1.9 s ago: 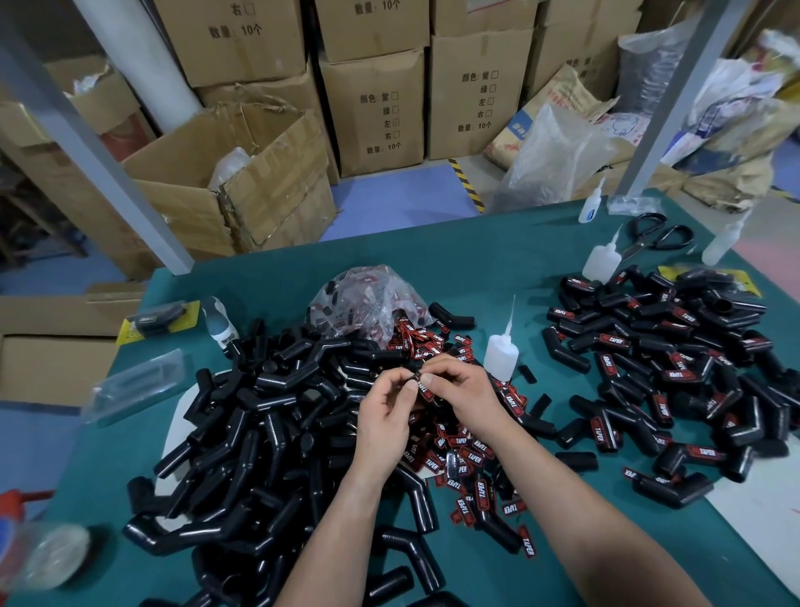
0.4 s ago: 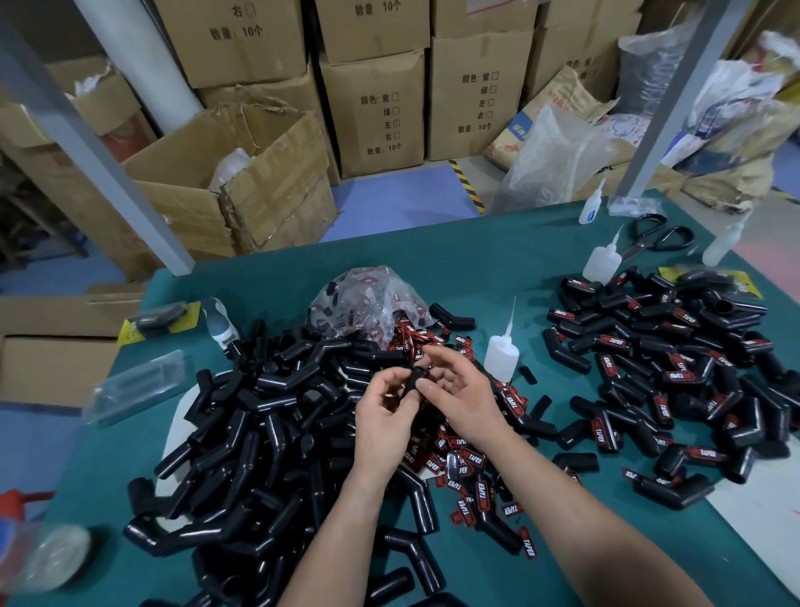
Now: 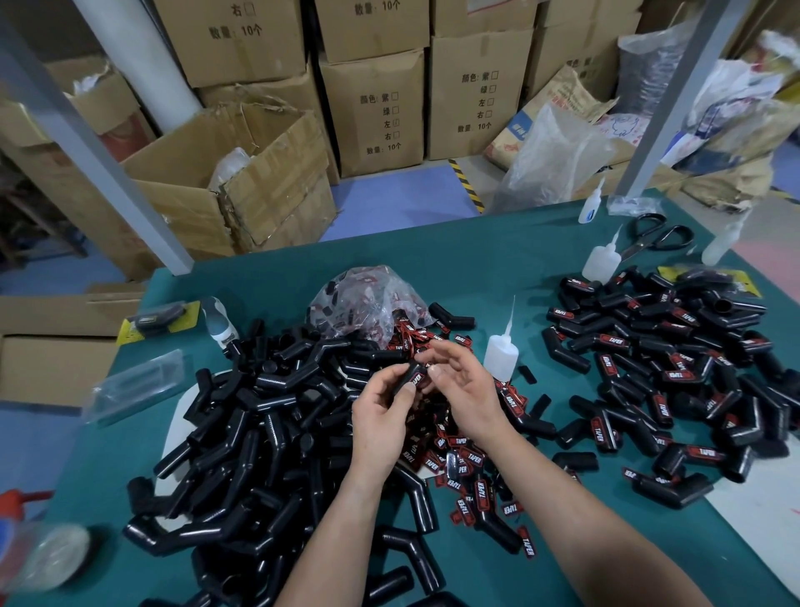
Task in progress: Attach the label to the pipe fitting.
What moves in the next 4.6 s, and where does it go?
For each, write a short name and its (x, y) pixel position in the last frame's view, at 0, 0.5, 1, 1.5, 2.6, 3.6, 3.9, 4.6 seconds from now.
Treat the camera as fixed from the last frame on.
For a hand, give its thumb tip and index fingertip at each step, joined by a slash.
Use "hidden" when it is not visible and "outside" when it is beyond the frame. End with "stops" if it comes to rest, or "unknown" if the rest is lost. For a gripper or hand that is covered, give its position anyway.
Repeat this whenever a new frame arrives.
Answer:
right hand: (430, 366)/(430, 339) (424, 368)/(428, 375) (430, 371)/(436, 344) (440, 360)/(433, 346) (422, 381)/(416, 370) (414, 395)/(411, 378) (417, 390)/(415, 376) (414, 388)/(413, 374)

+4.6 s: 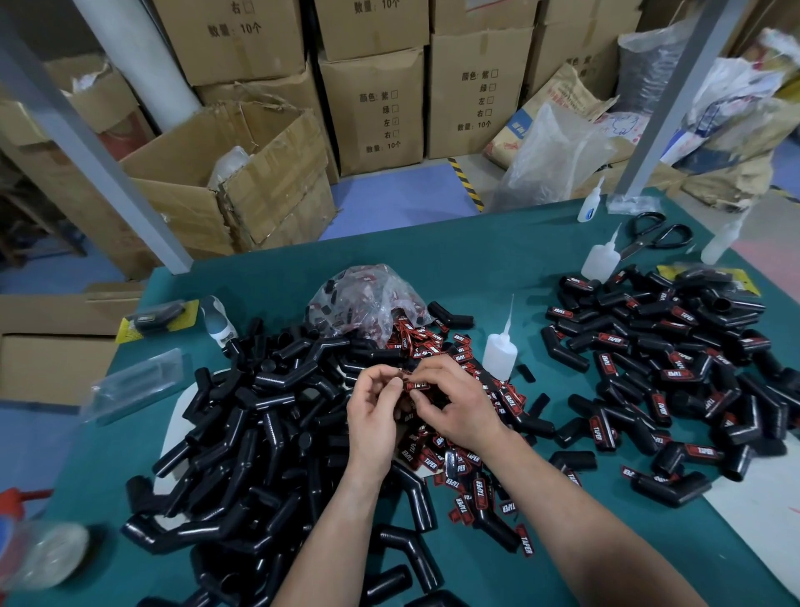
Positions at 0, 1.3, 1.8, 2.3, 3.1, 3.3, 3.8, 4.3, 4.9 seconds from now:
black elbow pipe fitting: hidden hidden hidden hidden (384, 413) (384, 412) (411, 364) (386, 368) (378, 361)
white glue bottle with long nozzle: (499, 355) (499, 355) (499, 355) (499, 355) (499, 355) (499, 355) (499, 355) (500, 351) (463, 354)
left hand: (399, 381)/(402, 372) (410, 387)/(414, 373) (411, 386)/(414, 372) (404, 384)/(414, 374) (353, 374)/(364, 363) (353, 377)/(359, 365) (366, 377)/(359, 361) (390, 378)/(380, 360) (384, 370)/(369, 352)
right hand: (413, 387)/(412, 373) (430, 379)/(420, 370) (432, 375)/(422, 369) (429, 377)/(420, 372) (400, 417)/(390, 410) (396, 418)/(387, 399) (417, 377)/(419, 364) (483, 340)/(512, 308) (451, 341)/(465, 316)

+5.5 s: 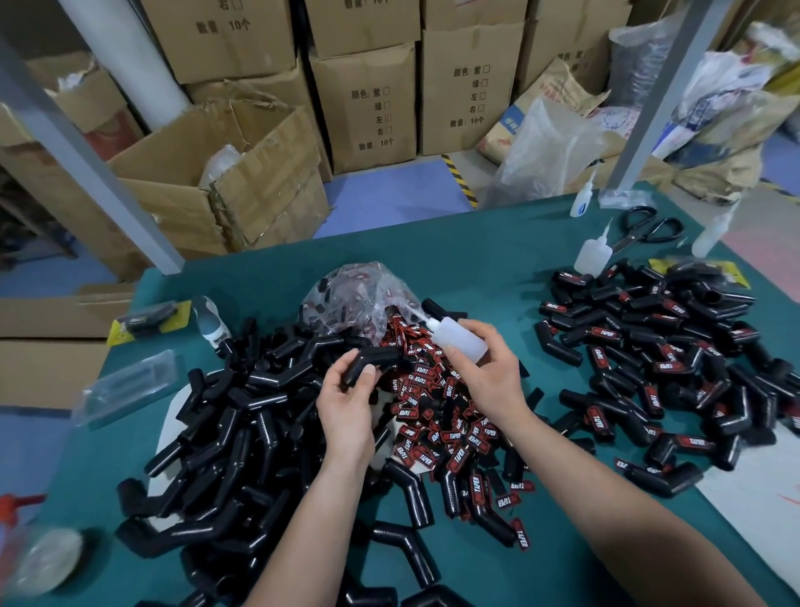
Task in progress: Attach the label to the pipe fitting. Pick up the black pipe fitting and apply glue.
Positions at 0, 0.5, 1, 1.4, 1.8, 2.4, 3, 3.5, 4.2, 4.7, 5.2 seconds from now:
black elbow pipe fitting: (368, 358) (376, 358) stops
white glue bottle with long nozzle: (460, 340) (487, 332) (484, 343) stops
left hand: (371, 369)/(358, 350) (376, 369)/(365, 352) (383, 371)/(373, 352) stops
right hand: (448, 348)/(458, 323) (485, 331)/(484, 330) (482, 345)/(490, 344) stops

